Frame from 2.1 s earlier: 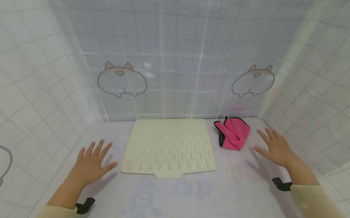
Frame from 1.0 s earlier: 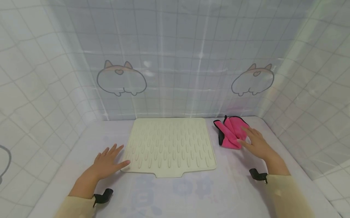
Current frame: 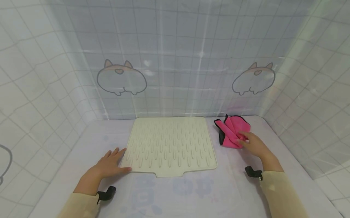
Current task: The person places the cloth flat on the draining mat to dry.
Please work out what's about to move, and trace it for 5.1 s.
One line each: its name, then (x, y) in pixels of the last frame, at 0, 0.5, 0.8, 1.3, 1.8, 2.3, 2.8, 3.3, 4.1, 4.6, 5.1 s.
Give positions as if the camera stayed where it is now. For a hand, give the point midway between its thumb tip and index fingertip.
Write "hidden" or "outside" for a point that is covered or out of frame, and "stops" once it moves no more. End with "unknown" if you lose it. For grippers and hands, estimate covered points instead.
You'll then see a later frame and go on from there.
pink cloth with black trim: (232, 131) (233, 131) (233, 131) (232, 132) (233, 134) (230, 131) (223, 128) (209, 125) (184, 125) (173, 127) (166, 131)
right hand: (234, 137) (235, 137) (237, 136) (240, 132) (243, 126) (239, 120) (232, 113) (216, 110) (188, 110) (175, 112) (167, 116)

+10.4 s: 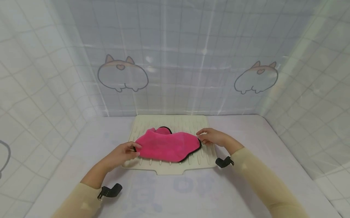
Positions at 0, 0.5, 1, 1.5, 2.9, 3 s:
pink cloth with black trim: (167, 145) (165, 145) (166, 136) (169, 134) (170, 139) (171, 139)
left hand: (135, 153) (135, 145) (132, 136) (135, 133) (141, 144) (141, 144)
right hand: (193, 137) (186, 135) (189, 121) (193, 129) (192, 140) (193, 141)

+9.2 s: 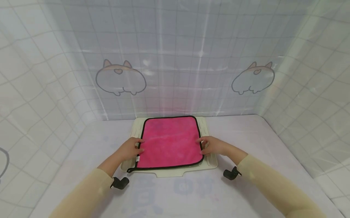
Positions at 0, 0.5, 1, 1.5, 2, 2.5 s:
left hand: (139, 147) (137, 149) (140, 144) (146, 156) (150, 149) (159, 153)
right hand: (193, 149) (196, 152) (194, 147) (187, 158) (184, 148) unknown

